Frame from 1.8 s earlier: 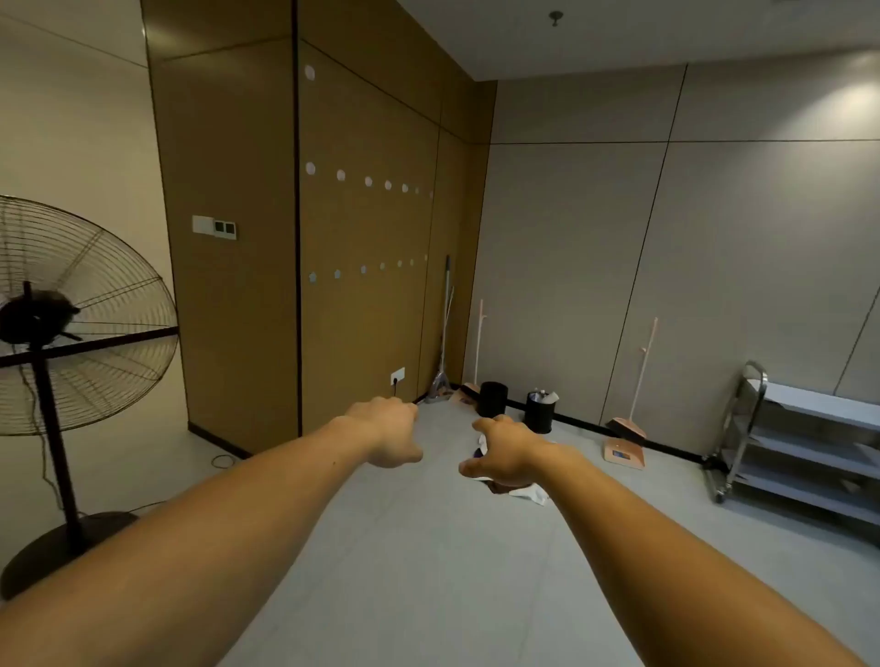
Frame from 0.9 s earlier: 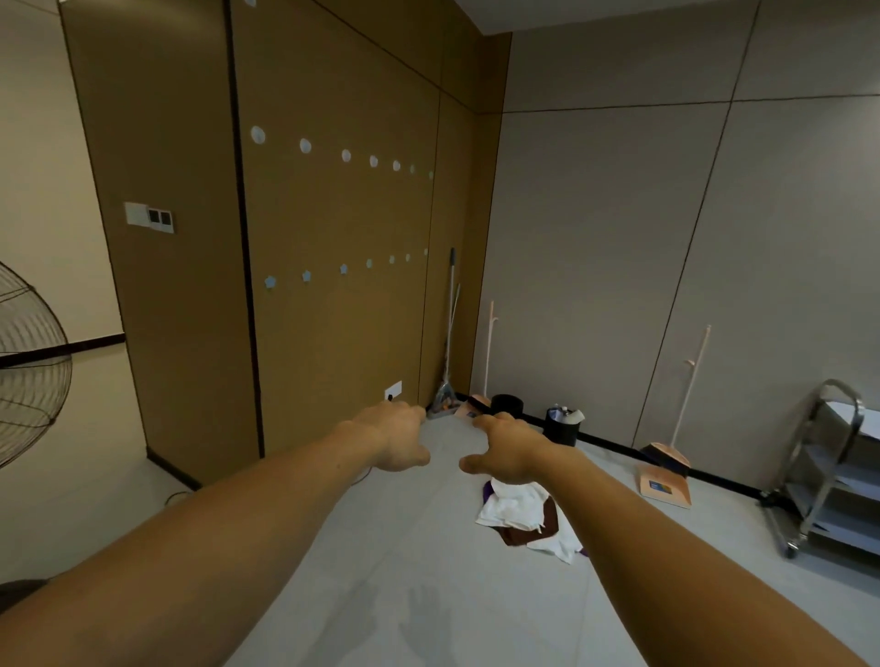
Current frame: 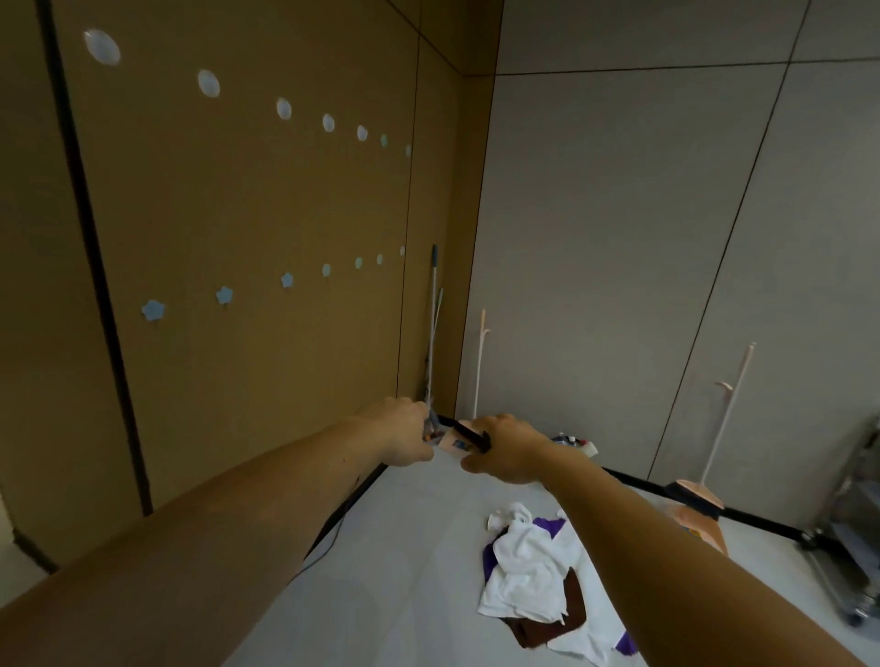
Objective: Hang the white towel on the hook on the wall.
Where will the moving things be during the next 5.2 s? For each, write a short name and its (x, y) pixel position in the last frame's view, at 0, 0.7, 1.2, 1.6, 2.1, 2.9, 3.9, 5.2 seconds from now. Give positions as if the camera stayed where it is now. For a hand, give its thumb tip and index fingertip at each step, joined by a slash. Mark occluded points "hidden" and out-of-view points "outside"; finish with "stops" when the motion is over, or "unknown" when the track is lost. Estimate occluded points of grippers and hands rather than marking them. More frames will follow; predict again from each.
white square towel: (531, 573) (531, 573) (531, 573) (531, 573) (531, 573) (536, 580) (535, 447) (448, 335)
left hand: (429, 449)/(426, 420) (444, 357)/(440, 348) (463, 346)/(460, 341) (495, 361)/(495, 360) (526, 420)/(523, 419) (503, 546)/(500, 547) (543, 405)/(544, 407) (427, 344)/(425, 350)
right hand: (460, 465)/(466, 431) (464, 367)/(471, 353) (474, 350)/(483, 339) (502, 364)/(507, 360) (533, 421)/(543, 425) (526, 564)/(523, 561) (537, 414)/(547, 414) (463, 286)/(454, 283)

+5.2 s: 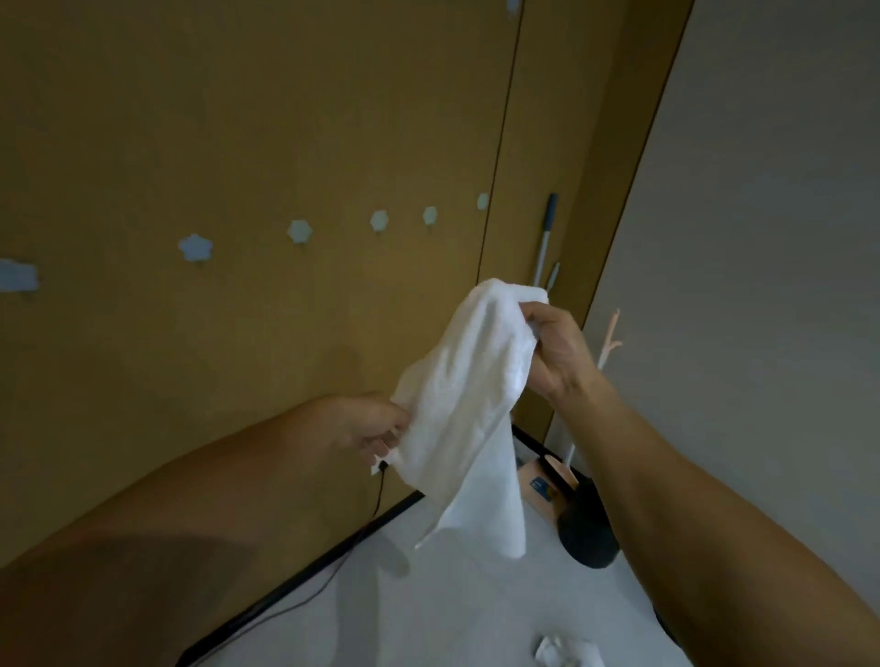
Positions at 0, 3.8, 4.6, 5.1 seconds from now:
white square towel: (467, 410) (290, 413) (291, 373) (240, 338)
right hand: (504, 318)/(488, 304) (404, 306)/(402, 298) (415, 265)/(415, 276) (370, 203)/(361, 212)

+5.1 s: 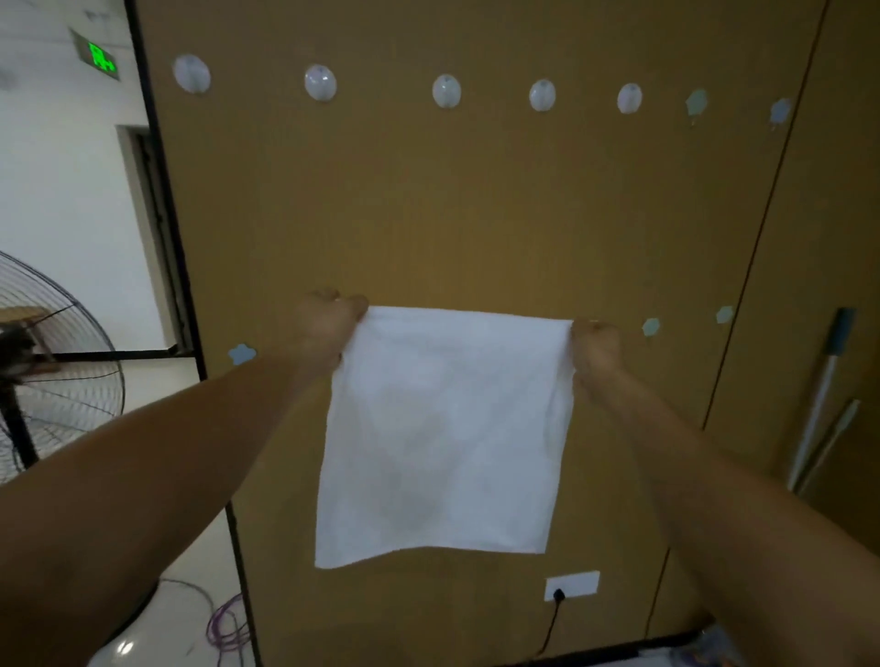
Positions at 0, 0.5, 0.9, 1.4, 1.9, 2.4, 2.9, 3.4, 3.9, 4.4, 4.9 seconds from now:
white square towel: (447, 429) (375, 459) (255, 397) (178, 299) (202, 211) (210, 199) (200, 214) (214, 223) (208, 221) (208, 228) (214, 228)
left hand: (365, 303)/(355, 307) (330, 295)/(319, 315) (228, 254)/(216, 275) (169, 150)/(168, 164) (158, 59)/(154, 75) (168, 64)/(158, 73) (155, 84)/(138, 73) (199, 106)/(186, 101) (180, 104)/(182, 109) (196, 154)/(196, 135) (209, 174)/(186, 155)
right hand: (579, 322)/(569, 329) (412, 324)/(432, 326) (325, 262)/(322, 255) (213, 159)/(243, 169) (207, 67)/(222, 71) (216, 62)/(221, 56) (226, 93)/(233, 80) (205, 106)/(209, 97) (188, 112)/(203, 108) (200, 155)/(212, 133) (209, 167)/(233, 152)

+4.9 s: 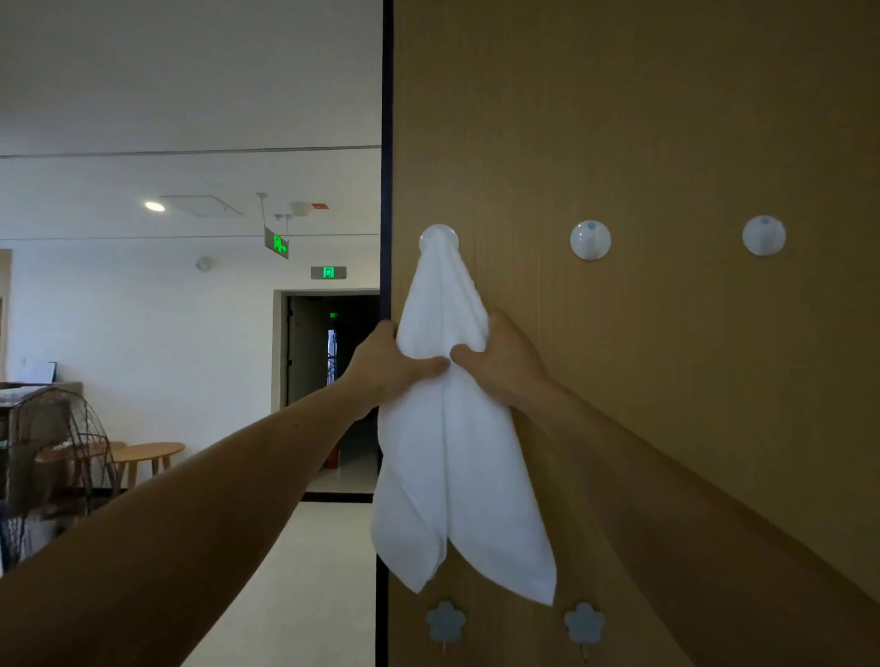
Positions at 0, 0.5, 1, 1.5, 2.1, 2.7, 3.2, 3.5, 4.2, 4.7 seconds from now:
left hand: (452, 358)/(415, 332) (449, 393)/(405, 323) outside/(547, 584) unknown
right hand: (451, 348)/(472, 325) (480, 399)/(522, 346) outside unknown

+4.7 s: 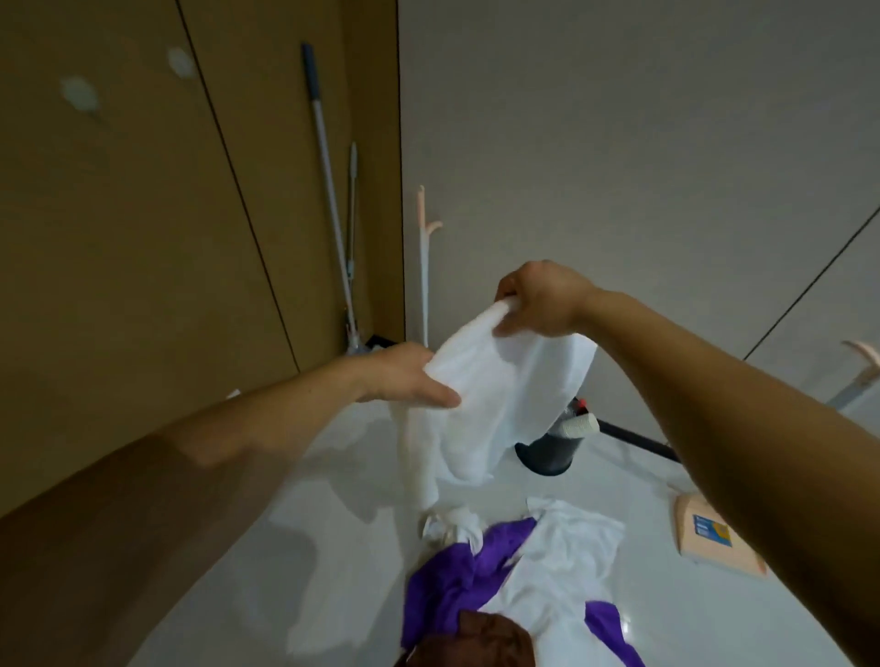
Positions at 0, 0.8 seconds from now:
white square towel with tag: (492, 396) (359, 452)
left hand: (462, 405)/(457, 388) (190, 243)/(254, 273)
right hand: (493, 330)/(496, 312) (335, 330)/(357, 401)

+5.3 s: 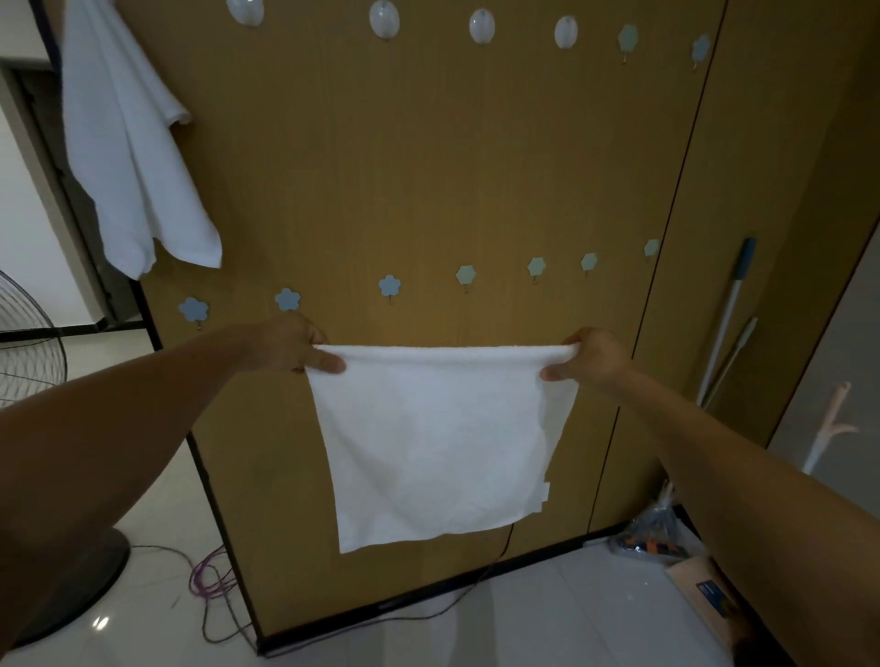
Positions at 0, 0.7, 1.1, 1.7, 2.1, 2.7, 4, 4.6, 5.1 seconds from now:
white square towel with tag: (437, 437) (422, 397) (426, 398) (385, 370) (315, 310) (293, 227) (279, 162) (268, 158) (274, 173)
left hand: (351, 364)/(315, 372) (364, 259)/(365, 276) (377, 279)/(375, 298) (338, 275)/(332, 267) (273, 183)/(276, 192) (259, 93)/(251, 101) (239, 15)/outside (239, 20)/(238, 22) (247, 41)/(230, 14)
right hand: (539, 374)/(563, 353) (537, 280)/(532, 292) (527, 272)/(515, 264) (422, 226)/(433, 244) (347, 200)/(360, 204) (278, 98)/(293, 102) (265, 11)/(264, 15) (259, 27)/(264, 37) (251, 45)/(269, 41)

